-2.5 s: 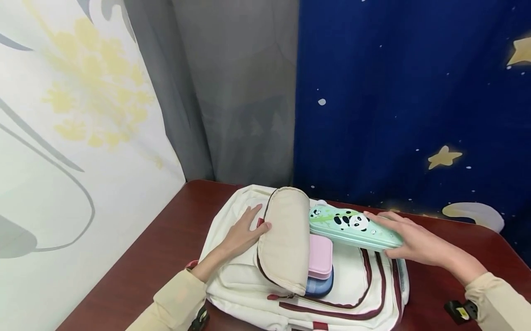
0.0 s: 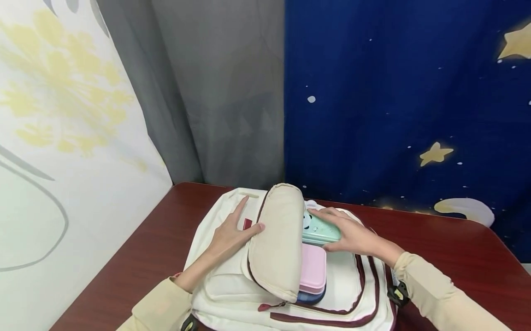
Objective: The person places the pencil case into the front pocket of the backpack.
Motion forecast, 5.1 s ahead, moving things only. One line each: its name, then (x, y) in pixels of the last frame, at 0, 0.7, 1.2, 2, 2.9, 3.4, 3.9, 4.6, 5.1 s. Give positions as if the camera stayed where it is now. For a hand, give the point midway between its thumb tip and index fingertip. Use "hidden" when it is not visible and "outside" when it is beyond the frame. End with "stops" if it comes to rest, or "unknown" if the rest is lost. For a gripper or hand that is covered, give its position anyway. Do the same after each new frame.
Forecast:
mint green panda pencil case: (315, 228) (322, 228) (322, 228) (318, 226) (318, 226) (317, 226) (323, 233) stops
white backpack with maroon trim: (291, 263) (293, 264) (293, 264) (293, 266) (295, 265) (296, 266) (301, 271) stops
left hand: (250, 209) (249, 211) (249, 211) (250, 212) (251, 211) (254, 211) (257, 217) (261, 219) (261, 220)
right hand: (312, 229) (336, 231) (332, 232) (322, 228) (326, 226) (322, 226) (331, 241) (337, 237) (333, 235)

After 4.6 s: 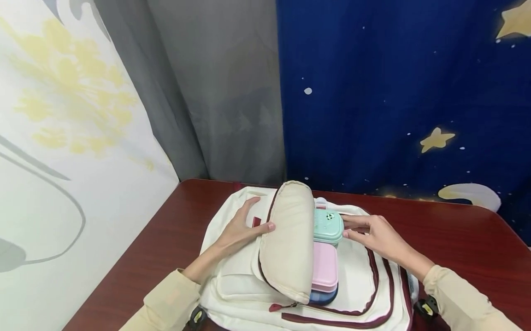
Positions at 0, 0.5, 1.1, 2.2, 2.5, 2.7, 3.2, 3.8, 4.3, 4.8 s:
white backpack with maroon trim: (306, 262) (304, 262) (305, 265) (304, 267) (304, 267) (300, 267) (299, 266) (300, 268) (301, 272) (302, 273)
right hand: (337, 226) (332, 224) (336, 239) (334, 248) (335, 248) (334, 249) (335, 245) (333, 246) (348, 251) (369, 252)

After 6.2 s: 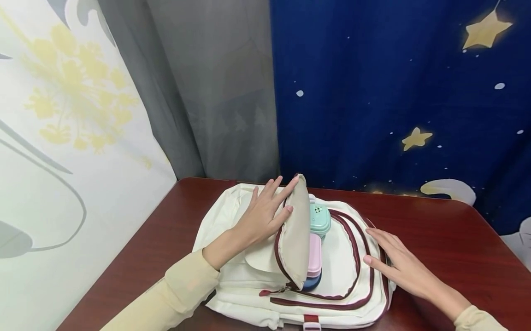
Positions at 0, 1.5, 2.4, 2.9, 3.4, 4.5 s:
left hand: (290, 194) (333, 203) (352, 221) (354, 226) stops
right hand: (362, 245) (368, 248) (370, 250) (369, 252) (379, 251) (364, 267)

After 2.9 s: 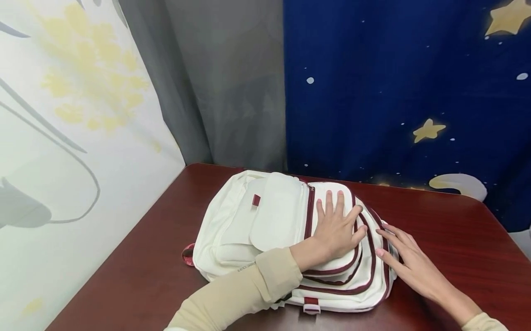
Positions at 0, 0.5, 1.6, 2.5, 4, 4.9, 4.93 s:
white backpack with maroon trim: (295, 241) (294, 240) (292, 238) (296, 245) (307, 230) (312, 226) (312, 226)
left hand: (359, 217) (358, 219) (356, 218) (231, 255) (252, 240) (250, 210) (250, 210)
right hand: (373, 242) (384, 242) (368, 257) (355, 282) (372, 268) (428, 238) (431, 236)

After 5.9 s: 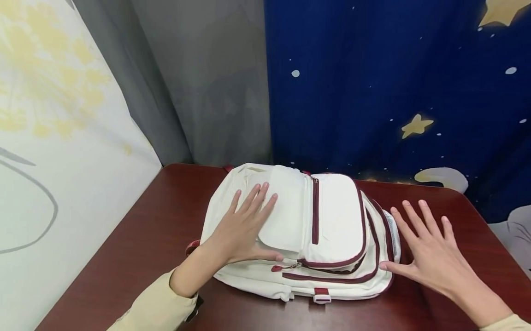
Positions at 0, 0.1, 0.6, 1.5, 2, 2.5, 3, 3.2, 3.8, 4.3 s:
left hand: (274, 226) (280, 230) (283, 231) (281, 221) (310, 215) (371, 248) (297, 228) (280, 233) unknown
right hand: (382, 238) (370, 243) (351, 237) (365, 243) (366, 245) (365, 245) (365, 245) (366, 245) (359, 242) (333, 255)

